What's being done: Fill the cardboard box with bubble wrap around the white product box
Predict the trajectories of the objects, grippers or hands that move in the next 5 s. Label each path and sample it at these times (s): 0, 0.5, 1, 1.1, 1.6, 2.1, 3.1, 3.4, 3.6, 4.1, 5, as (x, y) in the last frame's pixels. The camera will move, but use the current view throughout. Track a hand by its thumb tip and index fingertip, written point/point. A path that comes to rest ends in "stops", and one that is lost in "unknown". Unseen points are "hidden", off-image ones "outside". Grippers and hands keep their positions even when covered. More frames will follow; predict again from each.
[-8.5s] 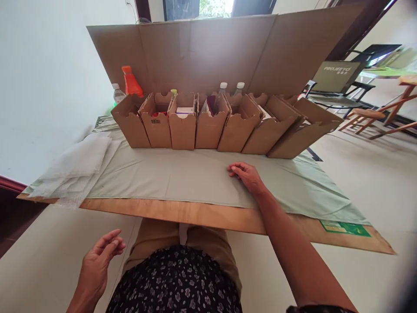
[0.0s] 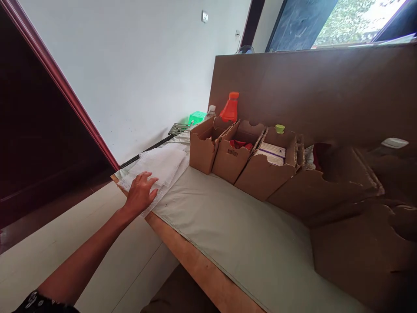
square bubble wrap sheet: (160, 165) (165, 162) (200, 179) (239, 227) (262, 293) (273, 310) (272, 304) (268, 304) (260, 295) (255, 289) (264, 282)
left hand: (155, 188)/(159, 181) (169, 172)/(166, 170) (188, 206)/(193, 206) (206, 257)/(217, 261) (209, 301)/outside (222, 283)/(223, 269) (220, 255)/(216, 254) (217, 260)/(210, 231) (210, 247)/(207, 221) (254, 250)/(269, 242) (233, 286)/(243, 280)

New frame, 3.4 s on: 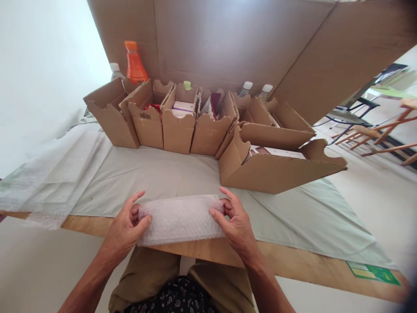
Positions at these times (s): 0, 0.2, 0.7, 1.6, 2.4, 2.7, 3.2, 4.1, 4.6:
square bubble wrap sheet: (181, 219) (176, 217) (177, 215) (181, 207) (184, 201) (184, 203) (176, 217) (356, 154) (254, 135)
left hand: (150, 213)/(144, 195) (142, 207)/(139, 188) (181, 190)/(190, 179) (167, 224)/(174, 215) (166, 229)/(178, 219) (171, 206)/(179, 202) (175, 217)/(180, 205) (198, 225)/(198, 218) (198, 228)/(203, 224)
right hand: (213, 208)/(217, 188) (210, 209)/(214, 187) (186, 246)/(185, 227) (195, 230)/(194, 208) (190, 224)/(178, 219) (193, 223)/(185, 211) (187, 220)/(179, 212) (353, 157)/(352, 144) (252, 133)/(256, 131)

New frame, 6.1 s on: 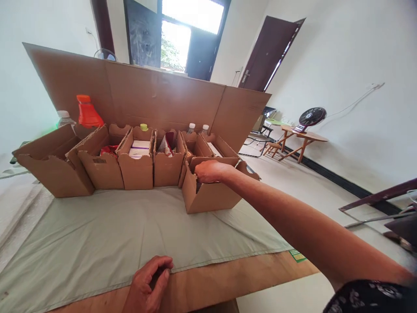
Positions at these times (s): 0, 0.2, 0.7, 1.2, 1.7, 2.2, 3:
cardboard box with white product box: (218, 187) (218, 187) (221, 186) (203, 204) (232, 199) (260, 198) (251, 171)
square bubble wrap sheet: hidden (202, 182) (198, 181) (168, 210) (203, 213) (256, 203) hidden
left hand: (167, 268)/(172, 265) (168, 255)/(170, 249) (209, 204)/(194, 184) (180, 235)/(166, 210) (215, 252)/(193, 216) (240, 255)/(248, 224) (206, 231)/(211, 219)
right hand: (188, 174)/(190, 169) (226, 155)/(223, 159) (241, 191)/(237, 182) (232, 214)/(226, 193) (278, 199)/(257, 186) (303, 205)/(281, 189) (258, 184)/(256, 177)

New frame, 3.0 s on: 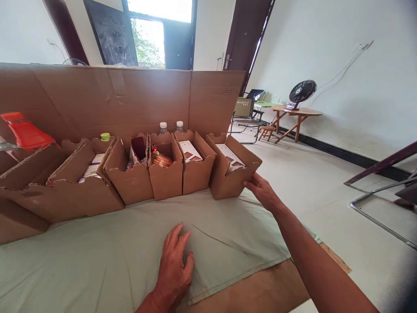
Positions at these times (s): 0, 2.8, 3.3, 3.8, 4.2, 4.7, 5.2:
cardboard box with white product box: (232, 167) hidden hidden (146, 201) stops
left hand: (185, 252)/(190, 234) outside outside outside outside outside outside

